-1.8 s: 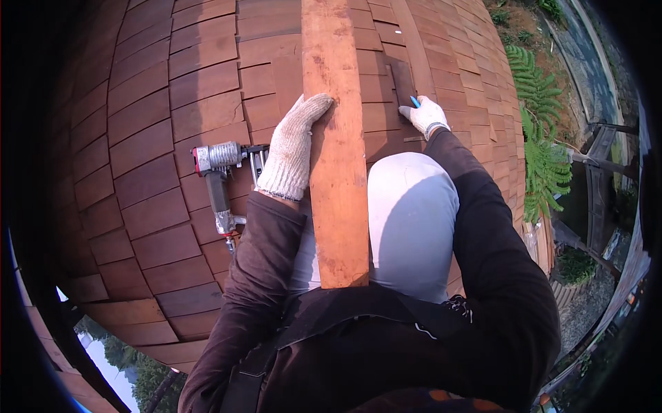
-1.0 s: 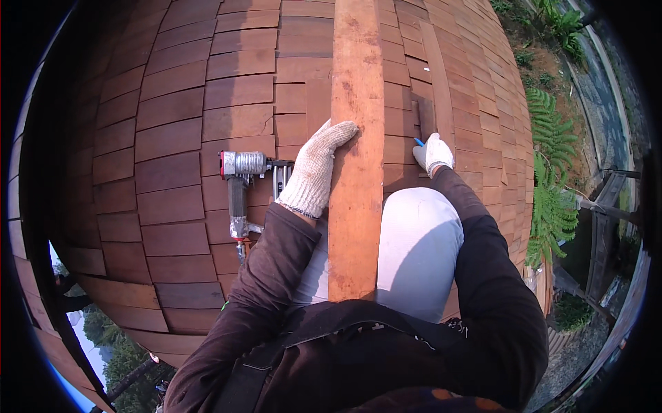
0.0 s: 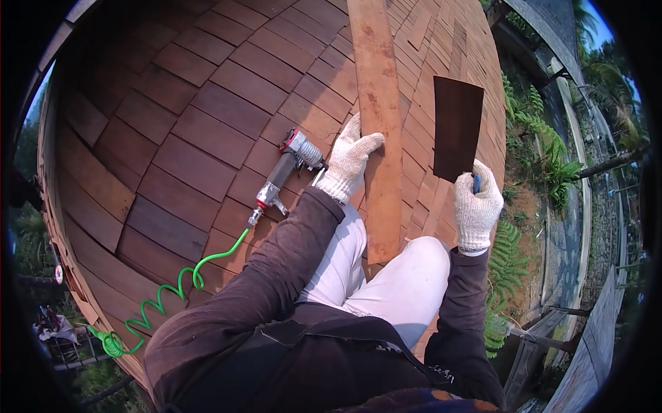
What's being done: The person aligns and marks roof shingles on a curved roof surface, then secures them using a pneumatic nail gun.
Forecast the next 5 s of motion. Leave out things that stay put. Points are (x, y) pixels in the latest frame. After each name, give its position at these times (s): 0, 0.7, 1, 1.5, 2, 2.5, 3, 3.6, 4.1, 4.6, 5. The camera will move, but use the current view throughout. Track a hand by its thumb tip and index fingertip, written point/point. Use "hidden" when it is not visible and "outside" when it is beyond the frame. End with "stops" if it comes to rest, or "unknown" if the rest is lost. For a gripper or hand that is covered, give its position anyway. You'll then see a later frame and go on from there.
long orange-brown wooden shingle: (381, 124) (391, 80) (432, 105) (441, 139) (453, 143) (443, 144) (437, 141) (442, 144) (443, 148) (426, 137) (396, 108)
short dark brown shingle: (456, 129) (373, 116) (396, 110) (380, 157) (388, 146) (380, 144) (375, 143) (381, 144) (381, 146) (372, 142) (360, 137)
blue and white pen: (477, 184) (387, 188) (473, 209) (438, 250) (456, 253) (445, 257) (441, 259) (444, 259) (446, 260) (482, 241) (450, 225)
left hand: (379, 137)/(373, 111) (383, 137)/(381, 139) (396, 122)/(398, 107) (378, 184)/(386, 154) (395, 169)/(398, 148) (381, 164)/(394, 150) (380, 162)/(382, 139) (394, 165)/(391, 143) (387, 159)/(393, 149) (381, 152)/(380, 139) (348, 138)/(351, 131)
right hand: (463, 177)/(466, 163) (382, 177)/(387, 157) (444, 188)/(455, 159) (400, 235)/(411, 210) (415, 235)/(424, 209) (408, 235)/(426, 204) (407, 240)/(424, 203) (411, 239)/(431, 204) (410, 246)/(429, 207) (489, 233)/(481, 189) (464, 208)/(479, 171)

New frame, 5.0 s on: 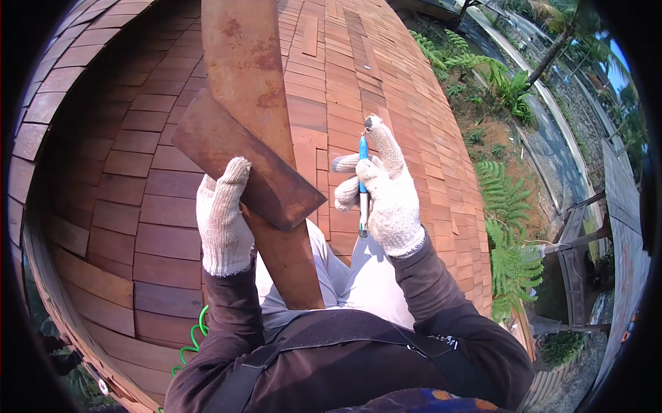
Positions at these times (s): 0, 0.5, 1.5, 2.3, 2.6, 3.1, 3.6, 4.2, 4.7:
long orange-brown wooden shingle: (261, 124) (223, 120) (341, 129) (336, 130) (309, 127) (271, 132) (276, 126) (352, 160) (348, 150)
short dark brown shingle: (248, 160) (222, 166) (307, 164) (307, 164) (283, 161) (256, 161) (243, 145) (74, 299) (74, 312)
blue and white pen: (363, 186) (331, 142) (389, 121) (384, 112) (378, 170) (415, 218) (362, 263) (406, 199) hidden
left hand: (234, 166)/(241, 160) (206, 171)/(207, 156) (316, 171)/(320, 159) (313, 170)/(320, 158) (288, 167)/(295, 155) (250, 160)/(257, 152) (223, 148)/(231, 140) (58, 299)/(62, 299) (65, 330)/(70, 330)
right hand: (364, 165)/(364, 128) (337, 170)/(329, 144) (334, 117)/(327, 82) (331, 125)/(323, 92) (329, 171)/(322, 139) (363, 213)/(354, 197) (319, 275)/(311, 257) (356, 193)/(359, 181) (354, 180)/(357, 176)

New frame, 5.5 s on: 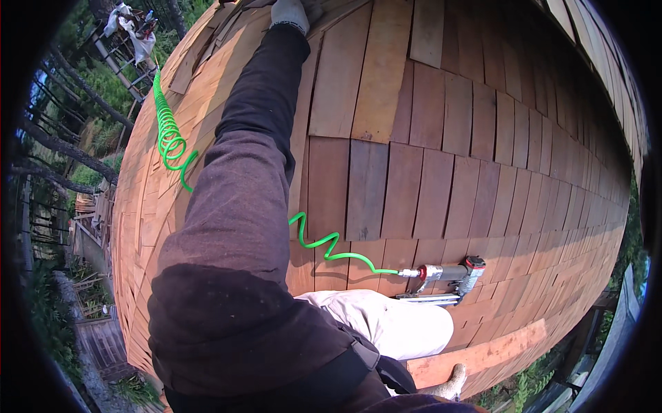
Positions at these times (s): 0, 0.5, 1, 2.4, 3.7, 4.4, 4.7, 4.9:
long orange-brown wooden shingle: (483, 354) (499, 339) (483, 273) (304, 4) hidden hidden hidden hidden
blue and white pen: hidden (440, 395) (456, 373) (465, 375) (483, 359) (466, 301) (455, 298) (457, 296)
left hand: outside outside (435, 338)/(442, 320) (305, 7)/outside (353, 12)/(336, 9) (334, 4)/outside (337, 6)/outside (332, 8)/(315, 2)
right hand: (459, 366)/(459, 363) (449, 368)/(456, 360) (438, 344)/(444, 329) (470, 350)/(475, 338) (483, 340)/(487, 338) (468, 308)/(472, 302) (468, 298)/(471, 294) (470, 298)/(476, 292)

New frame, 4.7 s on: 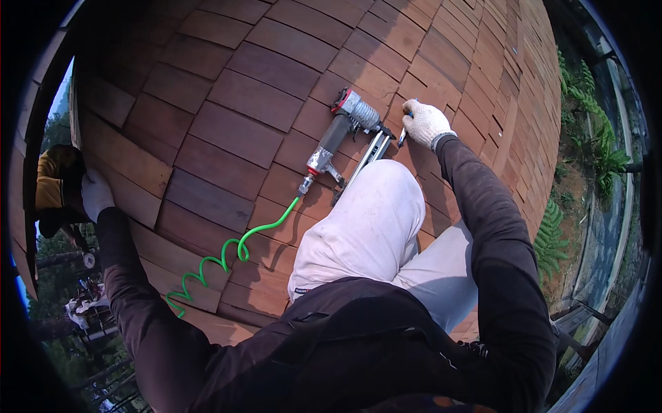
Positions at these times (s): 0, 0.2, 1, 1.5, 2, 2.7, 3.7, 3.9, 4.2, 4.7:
blue and white pen: (404, 129) (402, 126) (413, 116) stops
right hand: (407, 117)/(406, 110) (408, 115)/(408, 103) (441, 106)/(444, 79) (447, 113)/(450, 92) (448, 112)/(451, 91) (448, 116)/(449, 97) (447, 117)/(448, 104) stops

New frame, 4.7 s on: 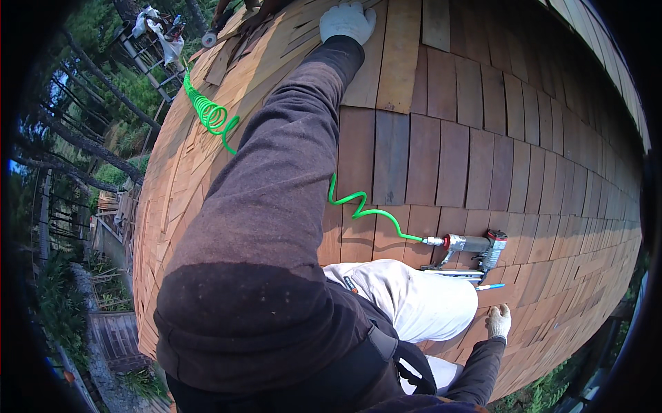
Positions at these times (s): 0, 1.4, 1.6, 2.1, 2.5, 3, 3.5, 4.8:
left hand: (371, 8)/(357, 11) (368, 9)/(353, 9) (369, 10)/(353, 9) (368, 9)/(353, 10) (370, 10)/(354, 8) (369, 10)/(353, 9) (370, 10)/(353, 7) (356, 13)/(345, 7)
right hand: (495, 308)/(501, 303) (495, 307)/(501, 303) (495, 308)/(501, 303) (495, 307)/(501, 303) (496, 308)/(501, 303) (496, 308)/(502, 303) (495, 308)/(501, 303) (502, 300)/(514, 298)

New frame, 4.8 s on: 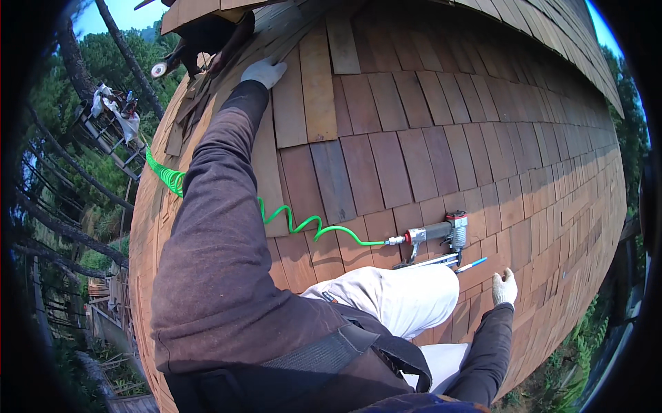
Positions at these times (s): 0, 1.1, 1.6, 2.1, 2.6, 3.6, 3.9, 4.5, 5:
long orange-brown wooden shingle: hidden (239, 58) (282, 80) (407, 195) (426, 220) (513, 289) (523, 238) (549, 191) (482, 193)
left hand: (283, 64)/(274, 60) (253, 63)/(243, 54) (276, 95)/(281, 91) (372, 196)/(377, 195) (380, 159)/(389, 163) (341, 174)/(364, 157) (337, 180)/(360, 162) (354, 177)/(364, 157) (446, 184)/(458, 190)
right hand: (496, 276)/(507, 269) (502, 283)/(508, 278) (499, 280)/(507, 274) (497, 257)/(525, 232) (461, 274)/(484, 234) (515, 265)/(523, 256) (504, 251)/(523, 248) (511, 234)/(515, 231) (460, 223)/(454, 215)

